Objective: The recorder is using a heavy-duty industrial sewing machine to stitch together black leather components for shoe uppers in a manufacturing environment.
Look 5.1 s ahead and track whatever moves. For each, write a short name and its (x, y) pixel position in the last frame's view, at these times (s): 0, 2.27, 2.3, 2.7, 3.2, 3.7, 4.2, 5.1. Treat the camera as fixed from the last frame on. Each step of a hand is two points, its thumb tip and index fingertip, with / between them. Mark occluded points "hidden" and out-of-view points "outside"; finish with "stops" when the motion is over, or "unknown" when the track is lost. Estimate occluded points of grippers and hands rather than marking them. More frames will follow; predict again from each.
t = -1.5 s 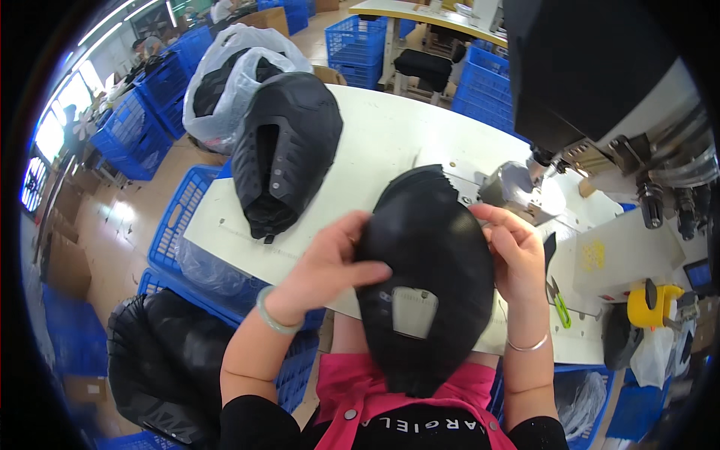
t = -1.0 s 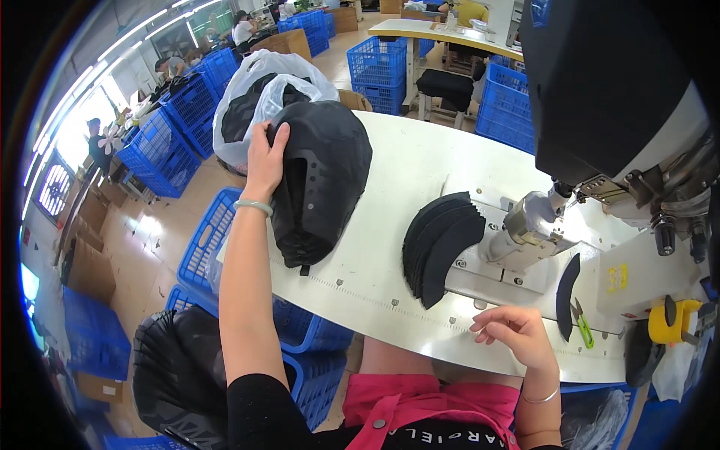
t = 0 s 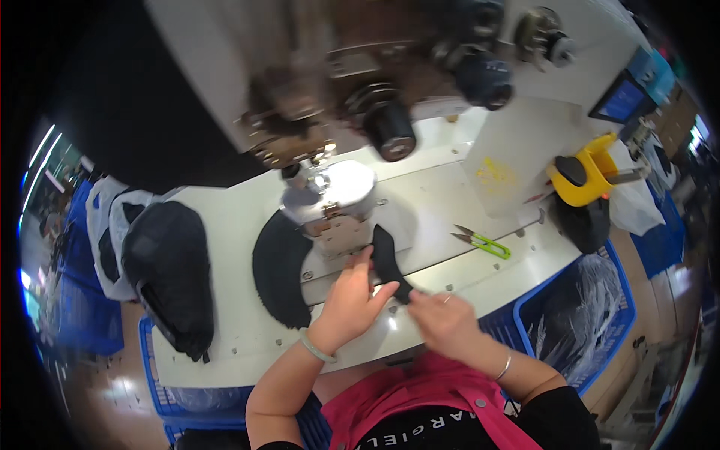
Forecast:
curved black fabric strip: (386, 263) (360, 327) (362, 326) (364, 327) (386, 328) (362, 317) (280, 368) (290, 358)
black perforated shoe upper: hidden (629, 215) (636, 218) (625, 227) (612, 239) (587, 267) (355, 238) (354, 249)
left hand: (391, 292)/(373, 257) (379, 299)/(385, 287) (380, 298)/(385, 287) (384, 296)/(390, 285) (401, 295)/(405, 285) (385, 293)/(377, 263) (313, 280)/(307, 237) (326, 265)/(330, 236)
right hand: (423, 319)/(416, 308) (641, 236)/(645, 226) (641, 238)/(646, 228) (637, 244)/(643, 236) (619, 230)/(619, 220) (611, 255)/(617, 226) (403, 246)/(375, 241) (404, 238)/(361, 224)

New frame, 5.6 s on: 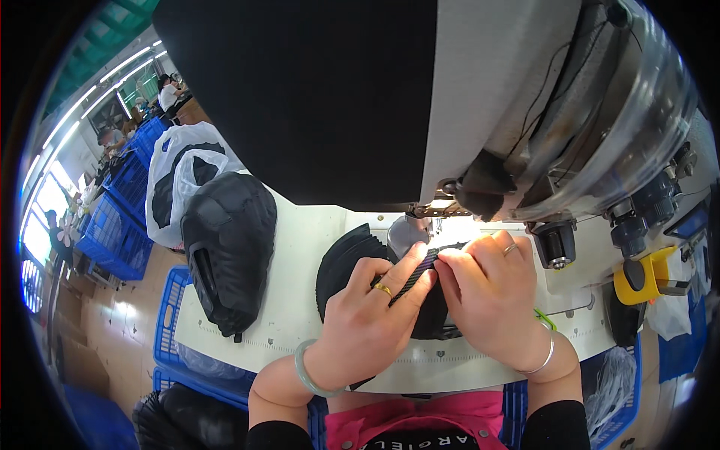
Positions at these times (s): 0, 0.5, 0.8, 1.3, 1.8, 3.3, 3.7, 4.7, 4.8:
curved black fabric strip: (361, 382) (359, 382) (353, 380) (357, 378) (361, 369) (365, 365) (367, 368) (364, 362) (364, 361)
black perforated shoe upper: (434, 301) (454, 290) (443, 299) (443, 295) (444, 286) (443, 286) (443, 284) (439, 279) (439, 278)
left hand: (407, 302)/(428, 277) (409, 299)/(426, 278) (410, 301)/(427, 275) (412, 297)/(430, 273) (414, 284)/(431, 262) (409, 285)/(427, 257) (408, 288)/(427, 256) (401, 292)/(421, 263) (400, 292)/(421, 262)
right hand: (443, 272)/(447, 263) (482, 275)/(493, 238) (476, 290)/(453, 258) (484, 289)/(453, 257) (482, 285)/(451, 249) (484, 280)/(458, 260) (484, 279)/(453, 257) (475, 275)/(446, 260) (476, 274)/(450, 260)

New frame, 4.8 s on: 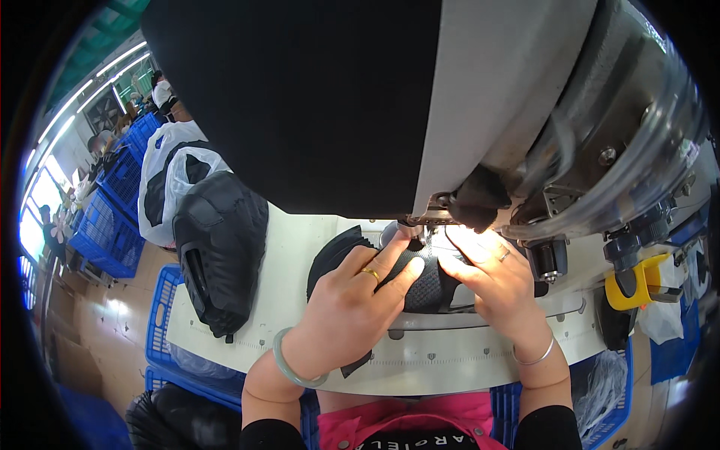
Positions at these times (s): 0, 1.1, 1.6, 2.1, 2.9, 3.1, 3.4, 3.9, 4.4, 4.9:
curved black fabric strip: (356, 363) (373, 339) (376, 348) (404, 353) (430, 317) (428, 313) (425, 242) (444, 310) (449, 305) (429, 263)
black perforated shoe upper: (431, 281) (462, 264) (467, 264) (459, 264) (459, 257) (457, 260) (444, 273) (457, 260) (458, 251) (457, 268)
left hand: (392, 296)/(413, 266) (392, 269)/(410, 249) (397, 290)/(412, 256) (402, 286)/(413, 256) (394, 316)/(420, 265) (386, 294)/(420, 265) (402, 267)/(409, 243) (406, 297)/(422, 271) (407, 296)/(423, 268) (401, 279)/(412, 258)
right hand: (468, 278)/(443, 264) (430, 297)/(441, 255) (432, 297)/(439, 253) (448, 288)/(447, 239) (443, 294)/(437, 263) (458, 286)/(438, 274) (445, 313)/(440, 291) (454, 312)/(450, 289) (452, 311)/(447, 285) (471, 300)/(444, 281)

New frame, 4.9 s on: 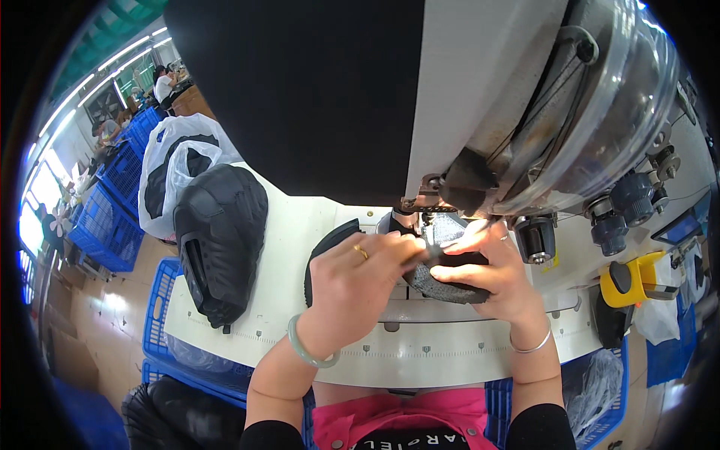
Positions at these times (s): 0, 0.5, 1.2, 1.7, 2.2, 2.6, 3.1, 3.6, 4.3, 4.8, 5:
curved black fabric strip: (425, 254) (443, 293) (432, 251) (438, 295) (442, 292) (442, 281) (441, 278) (439, 284) (438, 280) (435, 255) (432, 244)
black perforated shoe upper: (452, 261) (452, 237) (449, 263) (452, 248) (451, 243) (451, 240) (455, 235) (453, 238) (453, 237) (452, 242) (446, 252)
left hand: (397, 269)/(408, 249) (400, 285)/(416, 263) (396, 265)/(406, 245) (396, 285)/(415, 264) (400, 290)/(418, 268) (400, 278)/(417, 256) (399, 266)/(414, 246) (396, 281)/(414, 255) (393, 274)/(416, 248) (401, 269)/(418, 245) (403, 258)/(410, 241)
right hand: (466, 293)/(439, 273) (437, 259)/(438, 242) (459, 294)/(443, 260) (454, 304)/(442, 275) (449, 301)/(446, 275) (448, 286)/(444, 267) (453, 280)/(439, 267) (456, 282)/(437, 268) (437, 291)/(434, 261) (447, 278)/(437, 259) (446, 279)/(432, 263)

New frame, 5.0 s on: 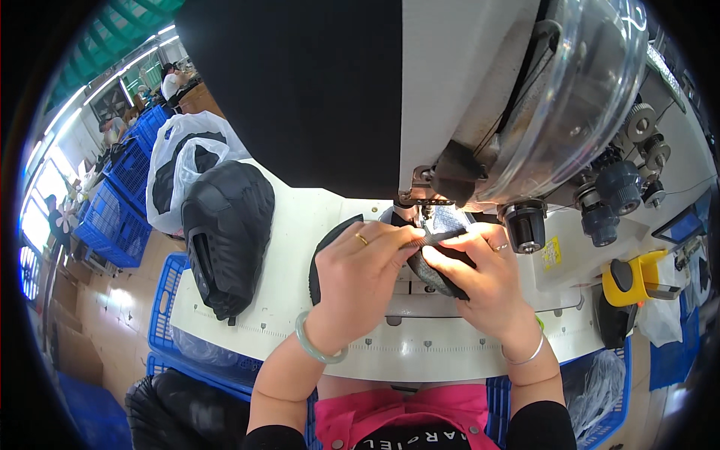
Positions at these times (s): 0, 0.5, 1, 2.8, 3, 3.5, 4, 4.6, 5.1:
curved black fabric strip: (433, 238) (442, 276) (441, 272) (438, 271) (437, 271) (428, 221) (437, 273) stops
black perforated shoe upper: (448, 247) (454, 230) (453, 228) (450, 228) (450, 228) (444, 235) (453, 229) stops
left hand: (405, 252)/(412, 236) (403, 277)/(420, 253) (400, 273)/(422, 248) (394, 270)/(418, 248) (396, 270)/(419, 246) (402, 238)/(409, 227) (395, 273)/(417, 252) (397, 279)/(420, 253) (397, 272)/(422, 247)
right hand: (447, 274)/(433, 257) (450, 284)/(437, 253) (448, 283)/(435, 257) (447, 282)/(439, 258) (449, 281)/(439, 255) (430, 276)/(424, 248) (447, 289)/(439, 267) (452, 280)/(444, 259) (450, 278)/(443, 256)

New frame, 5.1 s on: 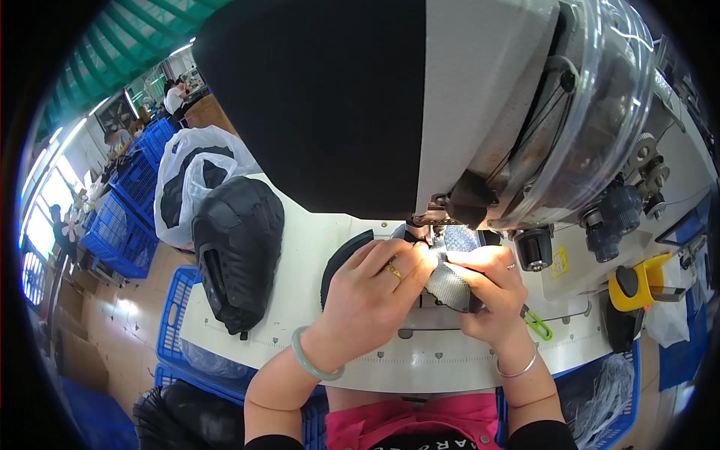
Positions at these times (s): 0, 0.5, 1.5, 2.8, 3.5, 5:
curved black fabric strip: (447, 283) (429, 229) (446, 281) (437, 276) stops
left hand: (409, 286)/(432, 262) (415, 248)/(413, 239) (406, 288)/(429, 264) (405, 276)/(424, 259) (407, 280)/(429, 255) (407, 284)/(426, 258)
right hand: (460, 290)/(452, 269) (438, 293)/(431, 268) (459, 295)/(449, 282) (453, 295)/(443, 285) (439, 299)/(448, 288) (445, 302)/(439, 283)

